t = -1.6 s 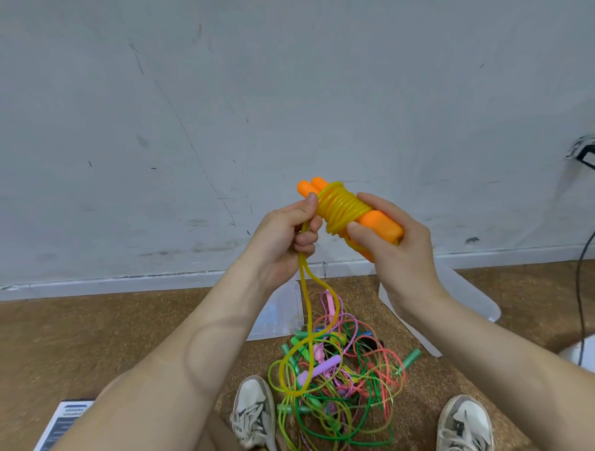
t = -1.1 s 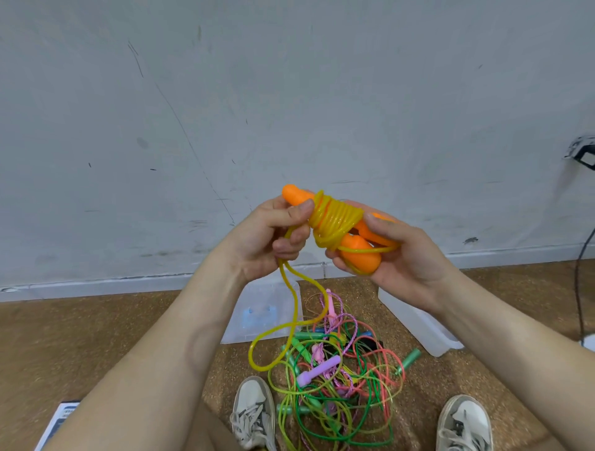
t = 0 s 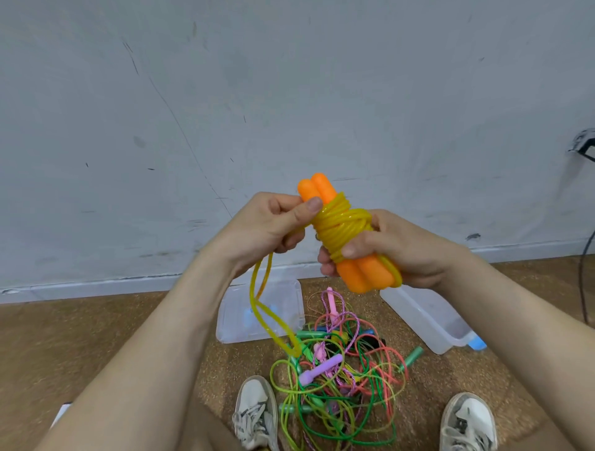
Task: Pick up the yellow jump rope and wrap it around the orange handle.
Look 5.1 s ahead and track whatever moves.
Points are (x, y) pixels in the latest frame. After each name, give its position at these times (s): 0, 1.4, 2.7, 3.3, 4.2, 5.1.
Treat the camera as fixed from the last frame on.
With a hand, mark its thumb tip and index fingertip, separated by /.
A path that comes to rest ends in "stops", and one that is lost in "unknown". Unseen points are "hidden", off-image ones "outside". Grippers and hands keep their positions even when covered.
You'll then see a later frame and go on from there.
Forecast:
yellow jump rope with orange handles: (344, 229) (344, 232) (367, 209) (361, 235) (382, 204) (379, 246)
left hand: (329, 198)/(307, 228) (338, 203)/(319, 217) (350, 214)/(354, 226) (370, 232)/(353, 239) (351, 208)/(362, 200) (356, 267)/(370, 242)
right hand: (345, 262)/(322, 247) (361, 280)/(325, 253) (369, 211)/(334, 201) (337, 201)/(335, 203) (390, 162)/(353, 180) (401, 224)/(366, 230)

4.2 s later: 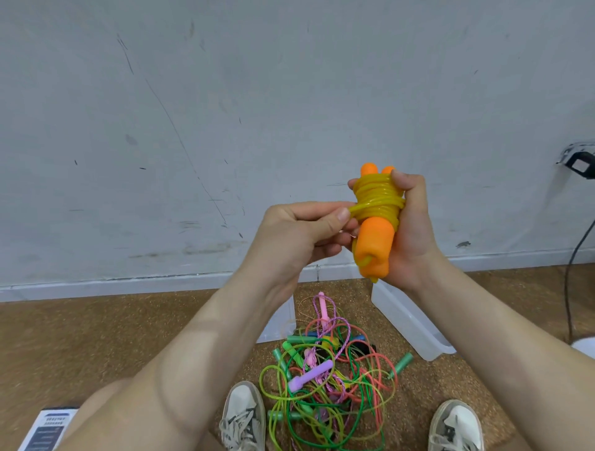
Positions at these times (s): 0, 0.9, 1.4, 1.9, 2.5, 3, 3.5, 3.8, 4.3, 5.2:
yellow jump rope with orange handles: (377, 212) (373, 255) (341, 249) (340, 233) (352, 224) (346, 223) (334, 224) (340, 226) (342, 231) (359, 276)
left hand: (346, 215)/(357, 208) (350, 275)/(364, 250) (324, 249)/(326, 208) (316, 217)/(314, 180) (348, 223)/(341, 209) (338, 219)/(326, 214) (326, 215)/(320, 191) (336, 228)/(320, 213) (340, 234)/(325, 229) (348, 261)/(363, 251)
right hand: (386, 170)/(348, 187) (396, 234)/(360, 238) (323, 250)/(316, 240) (329, 226)/(328, 225) (336, 223)/(351, 216) (325, 226)/(343, 220) (312, 248)/(337, 219) (316, 243)/(345, 224) (329, 248)/(347, 227) (345, 306)/(349, 263)

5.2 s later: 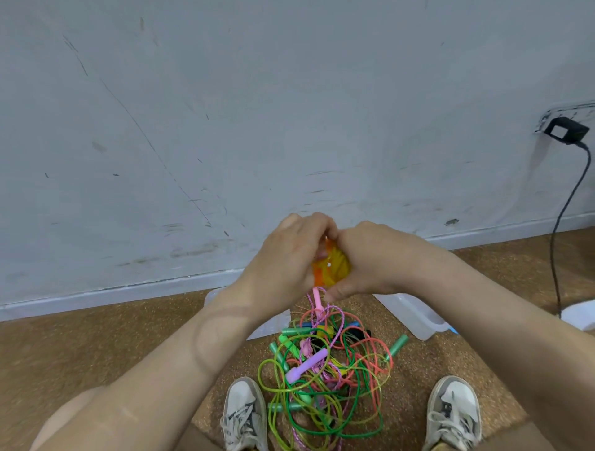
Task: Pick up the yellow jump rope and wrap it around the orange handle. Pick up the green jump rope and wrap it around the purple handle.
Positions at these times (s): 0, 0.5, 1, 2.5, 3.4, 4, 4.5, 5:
yellow jump rope with orange handles: (330, 264) (328, 258) (313, 271) (337, 287) (415, 253) (396, 278) (380, 285) (387, 283)
green jump rope with purple handles: (306, 366) (306, 366) (306, 366) (306, 366) (306, 366) (306, 366) (306, 366) (318, 367)
clear plastic box with blue latches: (418, 314) (418, 314) (418, 314) (418, 314) (418, 314) (421, 280) (422, 301) (422, 301)
left hand: (316, 249)/(331, 238) (298, 265)/(311, 249) (319, 254)/(318, 251) (335, 262)/(337, 261) (398, 233)/(393, 226) (383, 290)/(377, 284) (345, 279)/(355, 276) (318, 371)/(322, 346)
right hand: (319, 295)/(322, 251) (300, 277)/(316, 243) (308, 262)/(319, 256) (341, 283)/(334, 247) (417, 251)/(425, 260) (396, 279)/(397, 278) (384, 261)/(378, 259) (341, 350)/(328, 329)

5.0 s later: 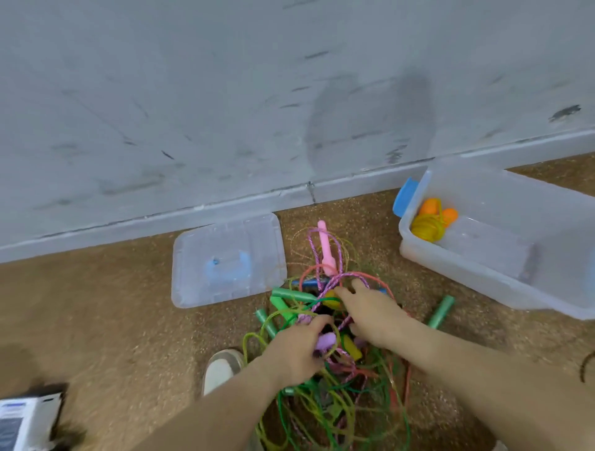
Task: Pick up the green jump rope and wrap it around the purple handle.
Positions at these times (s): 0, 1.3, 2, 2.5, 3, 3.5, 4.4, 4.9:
green jump rope with purple handles: (324, 343) hidden hidden hidden hidden (151, 414) outside (86, 400)

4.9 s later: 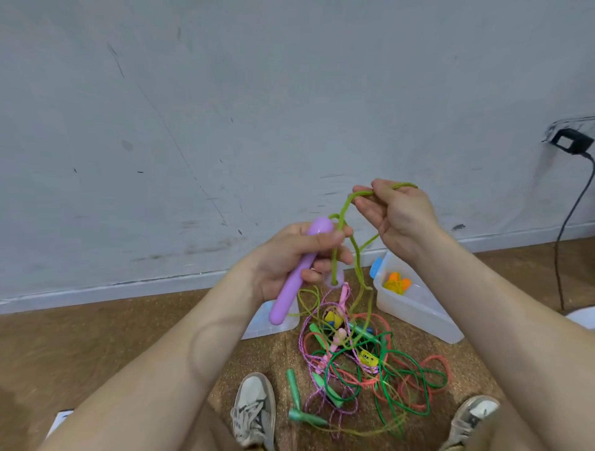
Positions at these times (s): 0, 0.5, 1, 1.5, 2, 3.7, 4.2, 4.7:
green jump rope with purple handles: (318, 256) (284, 245) (314, 249) (312, 244) (304, 221) (319, 298) (317, 235) (384, 179)
left hand: (351, 241)/(348, 240) (276, 177)/(269, 186) (295, 193)/(321, 220) (316, 195)/(321, 211) (246, 153)/(267, 173) (319, 268)/(319, 275) (327, 224)/(346, 219) (308, 251)/(296, 268)
right hand: (373, 180)/(371, 184) (286, 262)/(276, 273) (304, 234)/(291, 235) (298, 239)/(289, 259) (295, 239)/(297, 251) (329, 317)/(344, 303) (317, 266)/(334, 224) (376, 194)/(391, 184)

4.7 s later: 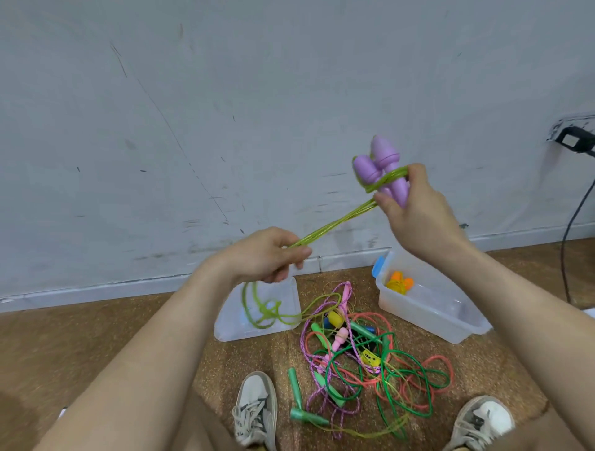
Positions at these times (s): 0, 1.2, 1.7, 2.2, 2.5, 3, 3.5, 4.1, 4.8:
green jump rope with purple handles: (386, 177) (336, 240) (315, 326) (308, 277) (340, 200) (337, 206) (322, 241) (329, 247) (339, 227)
left hand: (309, 250)/(298, 266) (334, 246)/(325, 246) (322, 303)/(319, 295) (340, 247)/(341, 270) (325, 223)/(327, 238) (329, 230)/(332, 254) (316, 257)/(319, 260) (331, 262)/(334, 242) (362, 262)/(368, 278)
right hand: (378, 192)/(393, 182) (344, 254)/(347, 251) (327, 348)/(336, 316) (309, 298)/(346, 301) (334, 234)/(361, 241) (341, 237)/(355, 241) (346, 251)/(338, 246) (317, 267)/(349, 268) (363, 216)/(356, 274)

